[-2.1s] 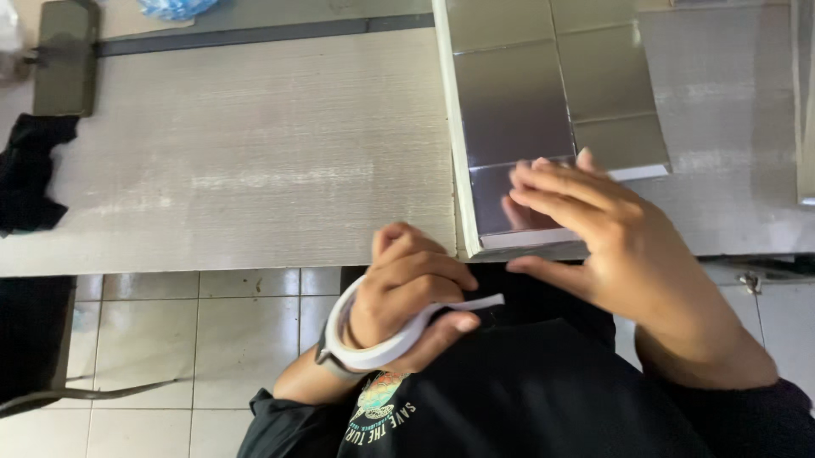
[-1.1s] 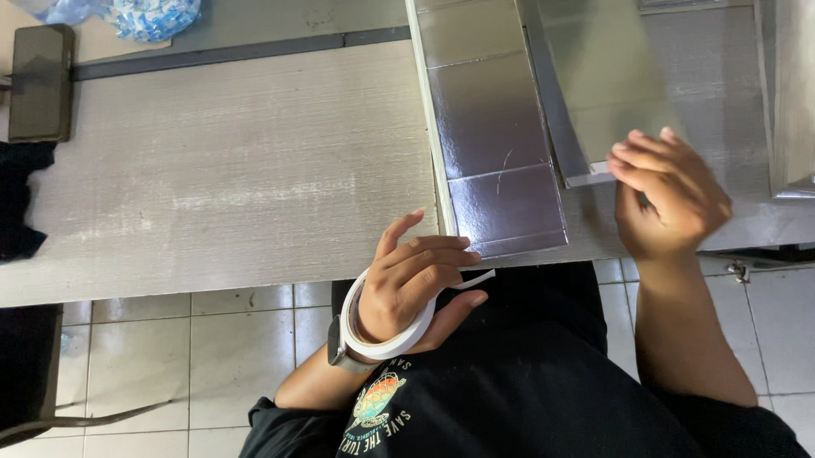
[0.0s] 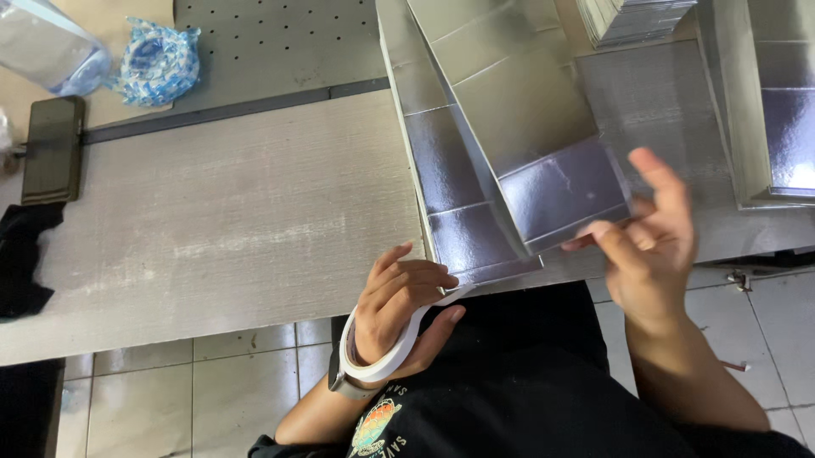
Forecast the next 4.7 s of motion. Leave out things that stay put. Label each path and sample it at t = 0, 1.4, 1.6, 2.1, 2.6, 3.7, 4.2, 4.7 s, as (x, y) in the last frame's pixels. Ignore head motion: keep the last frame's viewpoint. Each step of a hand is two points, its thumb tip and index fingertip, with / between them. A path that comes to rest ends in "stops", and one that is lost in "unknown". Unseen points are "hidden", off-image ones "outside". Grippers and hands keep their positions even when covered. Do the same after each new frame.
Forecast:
white tape roll: (381, 338) (382, 337) (384, 348) (405, 343) (372, 311) (363, 314) (362, 316) (366, 348)
silver foil carton blank: (520, 102) (459, 139) (458, 142) (458, 142) (458, 142) (458, 142) (453, 146) (449, 144)
left hand: (460, 304)/(443, 303) (456, 301)/(439, 301) (472, 322)/(453, 307) (505, 369)/(493, 309) (448, 272)/(442, 267) (435, 271)/(437, 280) (435, 271)/(434, 279) (425, 293)/(413, 301)
right hand: (599, 225)/(640, 157) (533, 248)/(532, 208) (544, 272)/(549, 241) (536, 345)/(536, 339) (548, 237)/(555, 250) (533, 249)/(570, 232) (490, 266)/(460, 211) (455, 268)/(410, 222)

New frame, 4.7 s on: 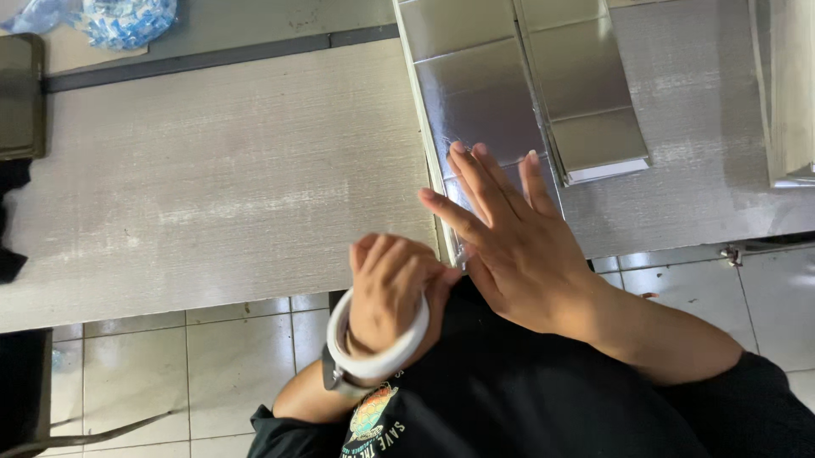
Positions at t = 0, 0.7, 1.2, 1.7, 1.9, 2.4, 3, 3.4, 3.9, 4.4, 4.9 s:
white tape roll: (377, 331) (353, 339) (368, 336) (411, 335) (416, 330) (382, 298) (368, 299) (367, 301) (369, 302) stops
silver foil carton blank: (476, 102) (566, 99) (593, 72) stops
left hand: (443, 272)/(429, 281) (421, 284)/(416, 288) (448, 291)/(436, 287) (509, 337)/(498, 289) (512, 370)/(509, 271) (461, 255)/(462, 258) (452, 256)/(450, 270) (449, 258)/(448, 272) (450, 259)/(448, 273) (453, 260)/(449, 271) (447, 260)/(441, 266)
right hand: (473, 244)/(427, 192) (623, 224)/(629, 224) (620, 191)/(599, 168) (533, 303)/(536, 297) (555, 274)/(556, 280) (563, 226)/(580, 238) (546, 228)/(567, 242) (542, 231)/(564, 240) (545, 234)/(582, 245) (519, 237)/(543, 189) (471, 250)/(415, 211)

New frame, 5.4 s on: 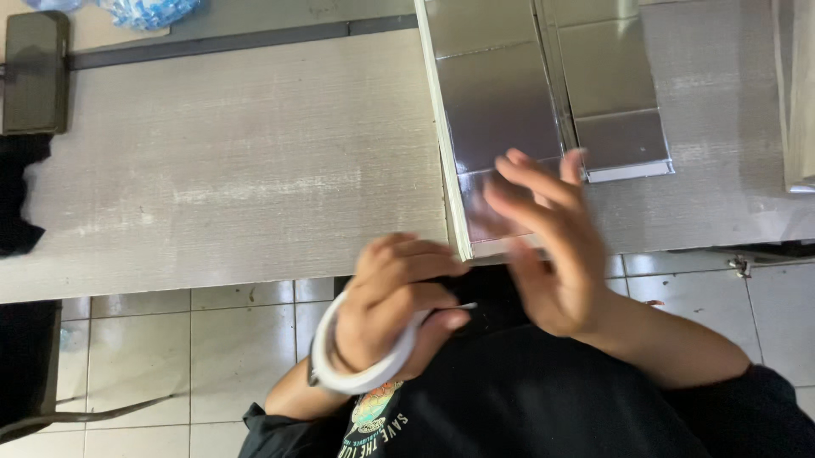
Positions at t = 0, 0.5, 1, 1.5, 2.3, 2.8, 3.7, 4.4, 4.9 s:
white tape roll: (364, 343) (396, 310) (393, 327) (406, 310) (442, 323) (436, 314) (395, 280) stops
silver foil carton blank: (499, 104) (499, 104) (503, 96) (670, 33) (616, 54) stops
left hand: (459, 310)/(452, 301) (493, 282)/(474, 275) (482, 298)/(464, 291) (503, 284)/(483, 277) (556, 330)/(544, 292) (531, 358)/(527, 259) (479, 238)/(478, 247) stops
right hand: (512, 238)/(495, 198) (617, 260)/(602, 239) (518, 262)/(519, 194) (702, 120)/(721, 125) (570, 310)/(574, 290) (580, 290)/(586, 284) (559, 215)/(582, 233) (556, 218)/(578, 233) (564, 223)/(633, 235)

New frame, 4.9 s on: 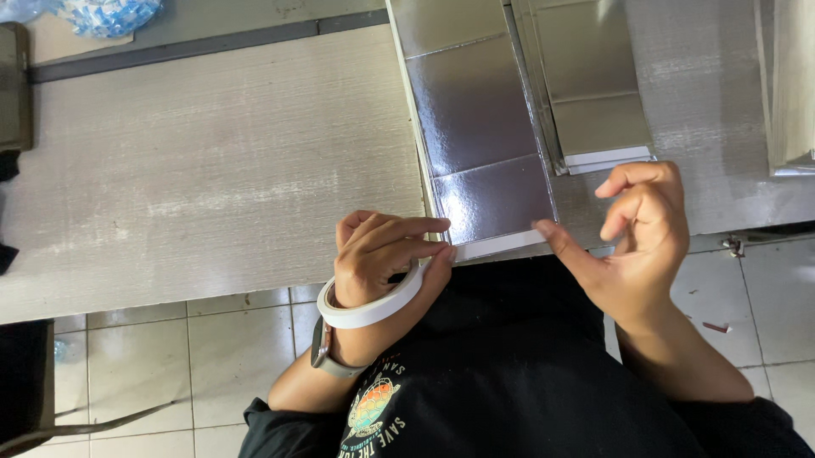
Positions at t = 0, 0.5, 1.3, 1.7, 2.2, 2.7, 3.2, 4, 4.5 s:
white tape roll: (369, 294) (369, 298) (279, 400) (307, 351) (335, 340) (368, 323) (370, 320) (377, 311) (378, 308)
silver foil carton blank: (471, 106) (465, 107) (459, 99) (464, 109) (467, 112) (581, 68) (590, 44) stops
silver foil carton blank: hidden hidden hidden hidden hidden (470, 105) (470, 105) (521, 81) (501, 70)
left hand: (452, 247)/(447, 258) (450, 254)/(444, 261) (331, 318)/(347, 336) (368, 280)/(374, 285) (413, 295)/(403, 288) (461, 277)/(450, 278) (464, 274)/(446, 269) (466, 264)/(443, 251) (465, 259)/(447, 247)
right hand: (541, 225)/(611, 236) (478, 233)/(465, 185) (460, 234)/(416, 185) (482, 270)/(469, 213) (495, 270)/(486, 220) (618, 175)/(656, 170) (611, 185)/(588, 165) (588, 224)/(629, 140) (545, 230)/(566, 144)

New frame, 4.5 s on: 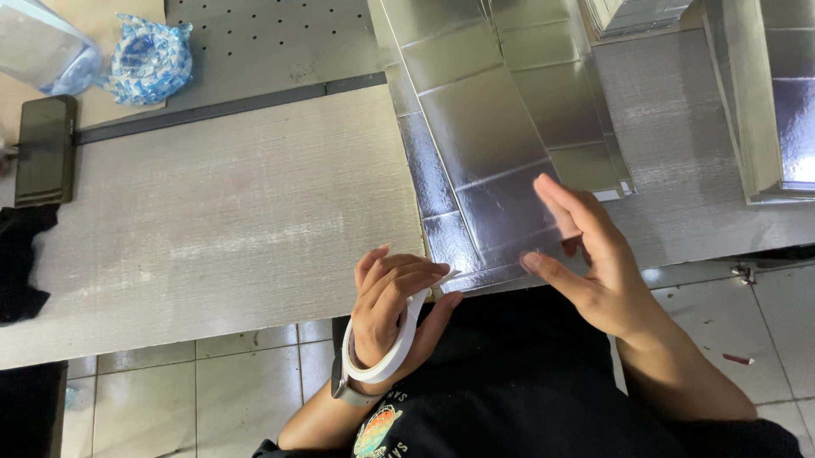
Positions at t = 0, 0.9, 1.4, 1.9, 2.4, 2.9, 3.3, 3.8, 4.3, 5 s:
white tape roll: (379, 338) (397, 334) (375, 293) (371, 293) (370, 295) (380, 298) (375, 301) (379, 307) (373, 305) (277, 415)
silver foil carton blank: (481, 125) (465, 122) (465, 122) (465, 122) (465, 122) (459, 126) stops
left hand: (459, 291)/(440, 280) (493, 361)/(476, 266) (448, 245)/(449, 247) (443, 246)/(446, 252) (442, 244)/(439, 254) (458, 242)/(438, 261) (446, 240)/(426, 269) (441, 240)/(432, 263) (443, 256)/(431, 266) (317, 354)/(313, 339)
right hand: (532, 262)/(544, 184) (547, 288)/(548, 286) (539, 214)/(556, 229) (533, 215)/(548, 227) (529, 215)/(544, 228) (524, 217)/(540, 231) (519, 219)/(535, 235) (521, 227)/(551, 234) (464, 238)/(447, 180) (455, 237)/(418, 188)

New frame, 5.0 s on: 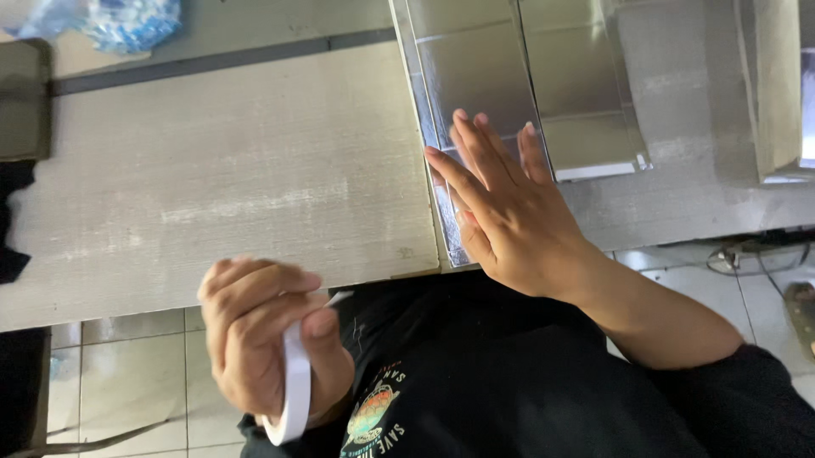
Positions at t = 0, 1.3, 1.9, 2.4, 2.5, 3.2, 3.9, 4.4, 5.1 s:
white tape roll: (290, 382) (378, 314) (375, 306) (388, 292) (388, 293) (385, 296) (391, 296) stops
silver foil carton blank: (476, 87) (592, 66) stops
silver foil carton blank: hidden (477, 119) (510, 87) (490, 120) (490, 118) (489, 119) (488, 108) (476, 102) (474, 110)
left hand: (333, 318)/(326, 303) (473, 262)/(443, 255) (453, 258)/(424, 242) (477, 252)/(443, 232) (477, 254)/(443, 234) (473, 254)/(433, 229) (472, 257)/(442, 232) (477, 258)/(444, 234) (471, 253)/(436, 233)
right hand: (468, 206)/(435, 149) (502, 267)/(511, 223) (598, 236)/(609, 195) (565, 236)/(588, 161) (558, 240)/(581, 183) (511, 250)/(515, 258) (536, 220)/(548, 149) (537, 216)/(547, 149) (498, 261)/(524, 182)

